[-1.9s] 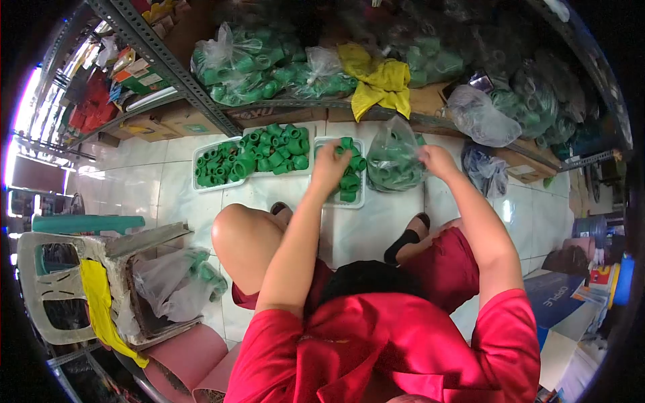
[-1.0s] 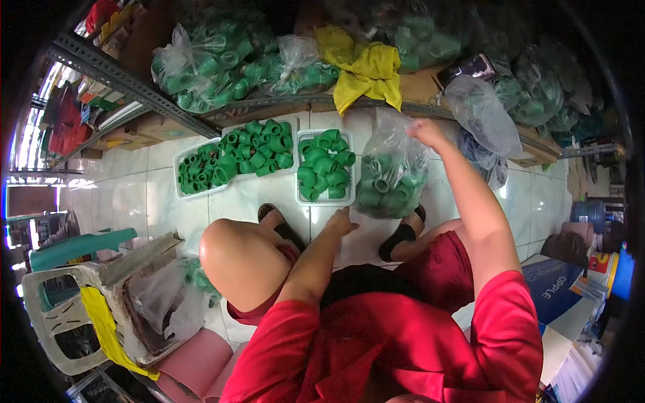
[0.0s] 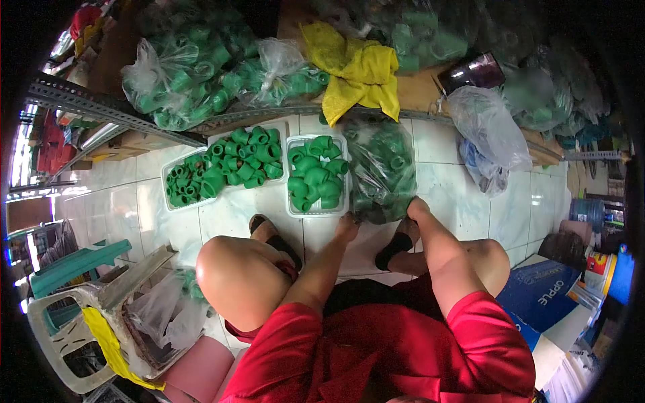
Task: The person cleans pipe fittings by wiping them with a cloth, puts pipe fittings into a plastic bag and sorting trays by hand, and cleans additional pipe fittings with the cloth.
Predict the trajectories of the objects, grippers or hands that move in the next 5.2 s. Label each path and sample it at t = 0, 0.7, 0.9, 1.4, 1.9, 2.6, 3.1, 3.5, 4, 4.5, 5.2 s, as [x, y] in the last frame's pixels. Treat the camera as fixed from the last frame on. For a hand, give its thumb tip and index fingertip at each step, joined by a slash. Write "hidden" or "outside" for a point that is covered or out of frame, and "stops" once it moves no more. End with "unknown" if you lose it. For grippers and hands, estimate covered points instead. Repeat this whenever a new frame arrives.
clear plastic bag: [381, 173] [382, 170] [380, 169] [380, 169] [382, 173] [390, 176] [392, 180] [390, 179] [398, 166] [404, 170] [396, 181]
left hand: [361, 223]/[352, 213] [359, 212]/[359, 204] [361, 209]/[359, 200] [366, 215]/[361, 214] [367, 209]/[366, 220] [351, 196]/[351, 202] [366, 172]/[368, 175] [378, 168]/[372, 161] [314, 150]/[312, 135] [320, 153]/[315, 137] [343, 171]/[332, 151]
right hand: [411, 206]/[412, 203] [414, 173]/[413, 175] [406, 178]/[408, 178] [408, 178]/[408, 182] [415, 169]/[423, 173] [448, 135]/[449, 141] [422, 151]/[425, 150] [392, 158]/[394, 154] [421, 130]/[426, 121] [433, 143]/[438, 136] [438, 142]/[441, 136]

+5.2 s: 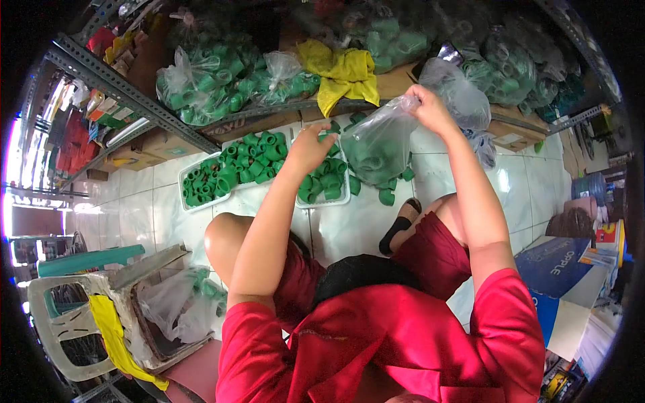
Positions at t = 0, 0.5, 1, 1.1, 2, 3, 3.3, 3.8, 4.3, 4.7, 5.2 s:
clear plastic bag: [379, 144] [384, 134] [390, 128] [390, 125] [381, 80] [239, 150] [264, 144] [254, 187] [220, 210] [222, 213] [232, 216]
left hand: [334, 137]/[325, 126] [332, 136]/[324, 125] [335, 140]/[327, 131] [335, 140]/[328, 130] [333, 137]/[321, 117] [210, 131]/[212, 135] [306, 149]/[305, 146] [242, 183]/[236, 181] [201, 202]/[207, 199] [208, 198]/[211, 187] [216, 199]/[224, 193]
right hand: [406, 107]/[408, 102] [411, 101]/[414, 96] [417, 96]/[421, 92] [417, 92]/[422, 87] [472, 74]/[458, 66] [322, 118]/[324, 98] [307, 134]/[302, 131] [273, 170]/[263, 171] [331, 159]/[331, 135] [339, 156]/[335, 137] [339, 153]/[331, 141]

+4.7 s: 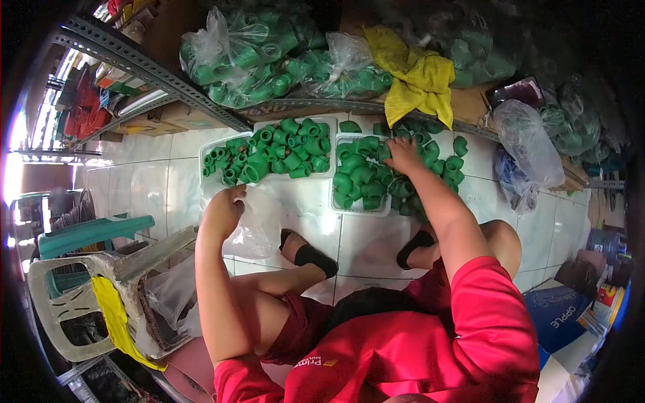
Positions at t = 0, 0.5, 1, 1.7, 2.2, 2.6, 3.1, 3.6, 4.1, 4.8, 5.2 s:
clear plastic bag: [252, 224] [265, 232] [265, 229] [282, 227] [295, 225] [282, 194] [293, 187] [291, 187] [286, 203] [293, 185] [293, 184]
handful of green pipe fittings: hidden [363, 175] [361, 176] [345, 167] hidden hidden hidden hidden hidden hidden hidden
handful of green pipe fittings: hidden hidden hidden hidden hidden [355, 202] [353, 188] [351, 166] [272, 178] hidden hidden
left hand: [237, 205]/[241, 189] [248, 210]/[257, 201] [252, 204]/[258, 190] [271, 209]/[278, 186] [272, 193]/[273, 191] [259, 201]/[262, 182] [281, 211]/[291, 189] [278, 202]/[277, 167] [265, 200]/[252, 166] [274, 207]/[268, 171] [272, 205]/[267, 169]
right hand: [389, 165]/[387, 142] [389, 161]/[382, 147] [362, 189]/[363, 167] [353, 161]/[342, 156] [289, 213]/[290, 199] [339, 164]/[338, 153] [342, 194]/[350, 170] [350, 180]/[359, 158] [267, 187]/[270, 179] [352, 181]/[355, 146] [351, 171]/[357, 149]

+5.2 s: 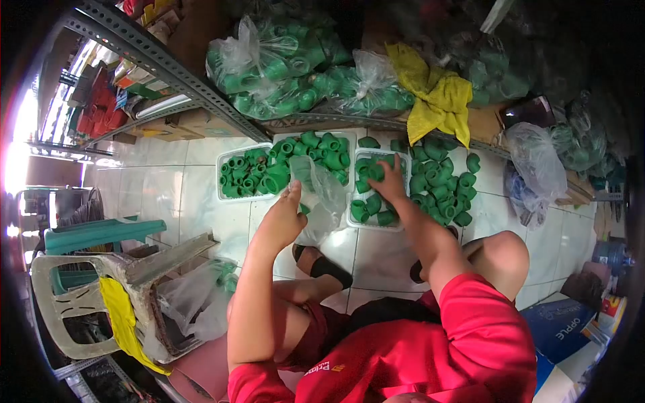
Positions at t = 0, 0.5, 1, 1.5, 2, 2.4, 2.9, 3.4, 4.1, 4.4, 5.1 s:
clear plastic bag: [319, 198] [319, 211] [320, 195] [321, 195] [317, 201] [324, 213] [322, 207] [321, 200] [320, 208] [323, 202] [324, 200]
handful of green pipe fittings: [372, 171] [309, 208] hidden hidden hidden hidden hidden hidden hidden hidden hidden
handful of green pipe fittings: hidden [371, 177] [364, 175] [365, 176] [368, 182] [308, 206] hidden hidden hidden hidden hidden
handful of green pipe fittings: hidden hidden hidden hidden [367, 209] [367, 209] [363, 210] [370, 183] [313, 210] hidden hidden
handful of green pipe fittings: hidden hidden hidden hidden hidden [383, 176] [383, 176] [383, 176] [383, 176] [383, 176] [371, 169]
right hand: [369, 186]/[376, 165] [303, 207]/[304, 194] [357, 174]/[356, 158] [358, 196]/[357, 172] [370, 183]/[371, 168] [305, 212]/[300, 195] [367, 213]/[358, 201] [365, 202]/[364, 187] [346, 179]/[342, 170] [378, 194]/[374, 172] [364, 178]/[360, 168]

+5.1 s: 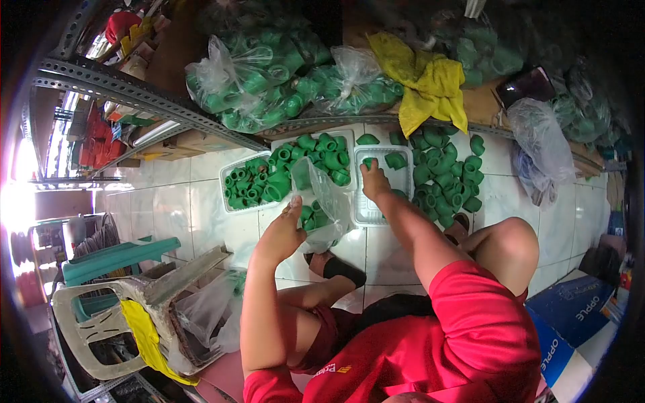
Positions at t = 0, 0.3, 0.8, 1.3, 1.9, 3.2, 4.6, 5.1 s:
clear plastic bag: [321, 207] [321, 206] [319, 220] [317, 212] [318, 220] [314, 214] [280, 253] [264, 235]
white plastic tray: [383, 185] [383, 185] [383, 185] [383, 185] [383, 185] [381, 196] [381, 207] [381, 207]
handful of green pipe fittings: [370, 166] [369, 184] [308, 207] hidden hidden hidden hidden hidden
handful of green pipe fittings: [398, 199] [398, 199] [398, 199] [396, 203] [319, 184] hidden hidden hidden
green pipe elbow fitting: [396, 160] [396, 160] [396, 160] [396, 160] [396, 160] [361, 174] hidden hidden
left hand: [301, 234]/[296, 199] [300, 232]/[294, 199] [301, 234]/[295, 200] [298, 234]/[292, 198] [300, 232]/[292, 196] [296, 234]/[289, 200] [251, 288]/[252, 285] [209, 260]/[205, 259]
right hand: [365, 175]/[361, 165] [367, 193]/[369, 168] [303, 218]/[306, 198] [391, 216]/[386, 206] [334, 188]/[326, 179] [369, 172]/[359, 166] [309, 268]/[308, 263] [273, 208]/[277, 205]

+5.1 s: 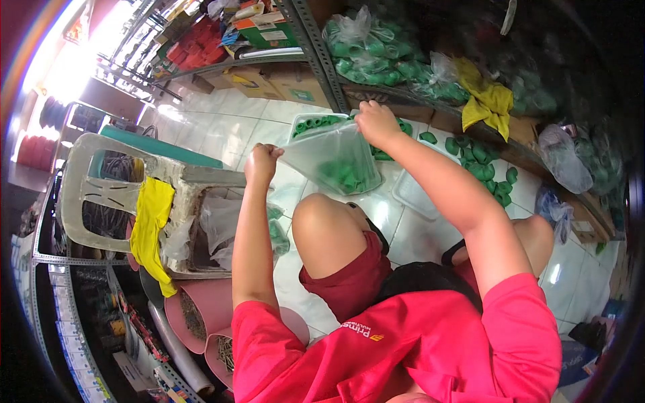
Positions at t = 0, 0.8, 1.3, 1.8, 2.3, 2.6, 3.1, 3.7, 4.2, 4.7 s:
yellow cloth: [485, 101] [485, 101] [485, 101] [485, 101] [485, 101] [484, 103] [504, 135] [484, 176] [507, 167] [459, 153]
left hand: [281, 151]/[275, 152] [168, 258]/[164, 256] [254, 269]/[247, 272] [294, 140]/[291, 133] [456, 157]/[449, 142] [457, 148]/[450, 129] [505, 151]/[501, 117] [490, 142]/[489, 140] [461, 135]/[457, 136] [453, 78]/[467, 85]
right hand: [362, 126]/[365, 127] [474, 161]/[468, 150] [501, 157]/[500, 148] [518, 131]/[520, 126] [504, 123]/[512, 112] [496, 123]/[499, 124] [530, 126]/[522, 120] [525, 147]/[523, 140] [533, 143]/[533, 148] [520, 87]/[510, 75]

